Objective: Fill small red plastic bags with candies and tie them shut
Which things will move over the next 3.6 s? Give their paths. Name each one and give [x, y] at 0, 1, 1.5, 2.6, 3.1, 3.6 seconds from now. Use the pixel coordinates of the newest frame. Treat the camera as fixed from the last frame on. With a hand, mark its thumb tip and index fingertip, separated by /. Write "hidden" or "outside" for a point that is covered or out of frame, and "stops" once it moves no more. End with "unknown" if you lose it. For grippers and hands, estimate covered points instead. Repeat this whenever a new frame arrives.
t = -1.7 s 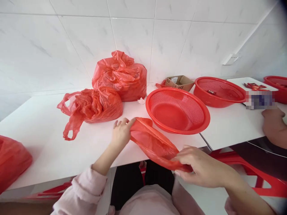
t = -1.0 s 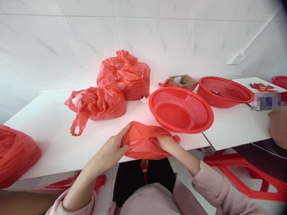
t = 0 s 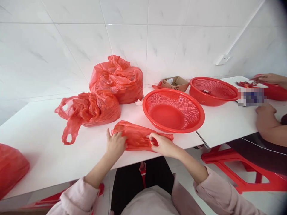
small red plastic bag: [138, 137] [136, 143] [133, 144] stops
red plastic colander basket: [214, 91] [214, 91] [214, 91] [214, 91] [215, 89] [224, 88]
single red wrapped candy: [152, 142] [220, 126] [215, 129] [236, 102] hidden hidden
right hand: [154, 146]/[152, 143] [219, 126]/[219, 128] [213, 128]/[216, 127] [214, 116]/[213, 116] [208, 100]/[220, 94] [217, 102]/[224, 102]

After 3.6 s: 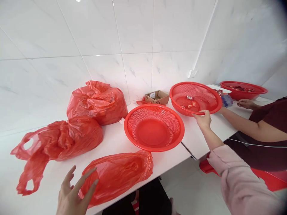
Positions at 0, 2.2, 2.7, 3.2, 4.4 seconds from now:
small red plastic bag: [117, 174] [84, 206] [117, 190] [106, 193] [124, 187]
red plastic colander basket: [195, 99] [160, 188] [159, 132] stops
left hand: [93, 181]/[93, 170] [76, 168]/[80, 164] [91, 164]/[91, 158] [77, 187]/[72, 181] [91, 194]/[91, 177]
right hand: [193, 112]/[199, 111] [210, 206]/[208, 192] [185, 160]/[187, 147] [133, 188]/[126, 172] [148, 145]/[146, 142]

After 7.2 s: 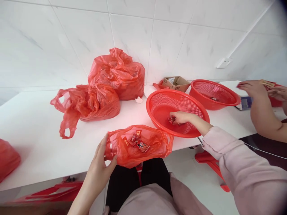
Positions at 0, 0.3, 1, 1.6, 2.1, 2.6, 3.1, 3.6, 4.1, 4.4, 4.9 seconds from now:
small red plastic bag: [139, 146] [140, 146] [137, 149] [137, 147] [132, 147] [132, 152] [132, 170] [134, 145] [129, 139] [128, 138] [129, 143]
handful of wrapped candies: [137, 142] [137, 142] [137, 142] [138, 142] [132, 142] [130, 144] hidden hidden hidden hidden hidden
small handful of wrapped candies: [173, 120] [156, 124] [142, 135] hidden hidden [142, 144] hidden hidden hidden hidden hidden
left hand: [116, 153]/[108, 134] [117, 152]/[111, 133] [116, 152]/[111, 134] [117, 152]/[112, 134] [110, 151]/[100, 134] unknown
right hand: [169, 121]/[170, 118] [150, 130]/[149, 123] [146, 138]/[140, 134] [142, 138]/[138, 133] [136, 145]/[129, 140] [180, 130]/[167, 133] [169, 106]/[160, 107] [128, 106]/[114, 108] [135, 119]/[140, 120] [136, 112]/[130, 111] [133, 124]/[132, 128]

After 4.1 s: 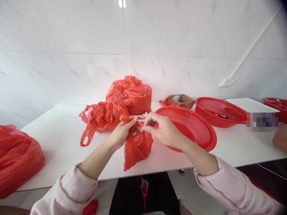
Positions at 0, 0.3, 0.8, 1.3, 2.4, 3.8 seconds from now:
small red plastic bag: [138, 146] [137, 146] [137, 151] [149, 142] [133, 153] [139, 151]
left hand: [139, 118]/[144, 122] [138, 139]/[145, 140] [135, 134]/[143, 134] [122, 160]/[123, 169] [137, 130]/[140, 139] [137, 143]/[135, 141]
right hand: [143, 129]/[146, 130] [144, 123]/[139, 123] [141, 134]/[140, 138] [155, 120]/[159, 126] [129, 154]/[132, 150] [140, 139]/[138, 133]

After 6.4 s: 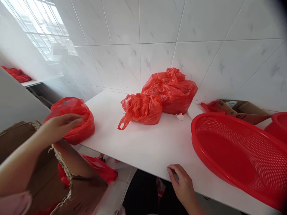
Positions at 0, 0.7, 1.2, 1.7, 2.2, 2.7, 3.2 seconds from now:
small red plastic bag: hidden [137, 74] [166, 142] [182, 155] [164, 170] [161, 174] [164, 143]
small red plastic bag: hidden hidden hidden [145, 127] [120, 113] [142, 100] hidden
red carrier bag of small bags: [143, 109] [143, 109] [143, 109] [143, 109] [143, 109] [143, 109] [145, 103]
left hand: [88, 117]/[84, 118] [134, 84]/[133, 88] [159, 145]/[155, 147] [141, 139]/[131, 125] [131, 110]/[130, 114] [141, 99]/[140, 99] [137, 87]/[134, 96]
right hand: [170, 170]/[168, 172] [173, 164]/[170, 165] [188, 151]/[182, 150] [216, 169]/[214, 164] [191, 171]/[187, 172] [187, 173]/[183, 173] [186, 153]/[188, 146]

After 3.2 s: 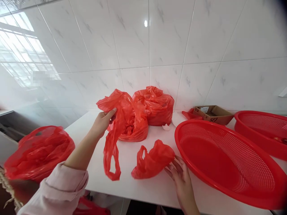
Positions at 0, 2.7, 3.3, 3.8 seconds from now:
small red plastic bag: [152, 160] [149, 150] stops
large open red plastic bag: [40, 153] [45, 160] [73, 161] [73, 153]
left hand: [117, 109]/[115, 118] [61, 154]/[60, 149] [87, 162]/[87, 158] unknown
right hand: [173, 167]/[175, 159] [113, 194]/[109, 196] [87, 174]/[86, 167] [88, 174]/[88, 176]

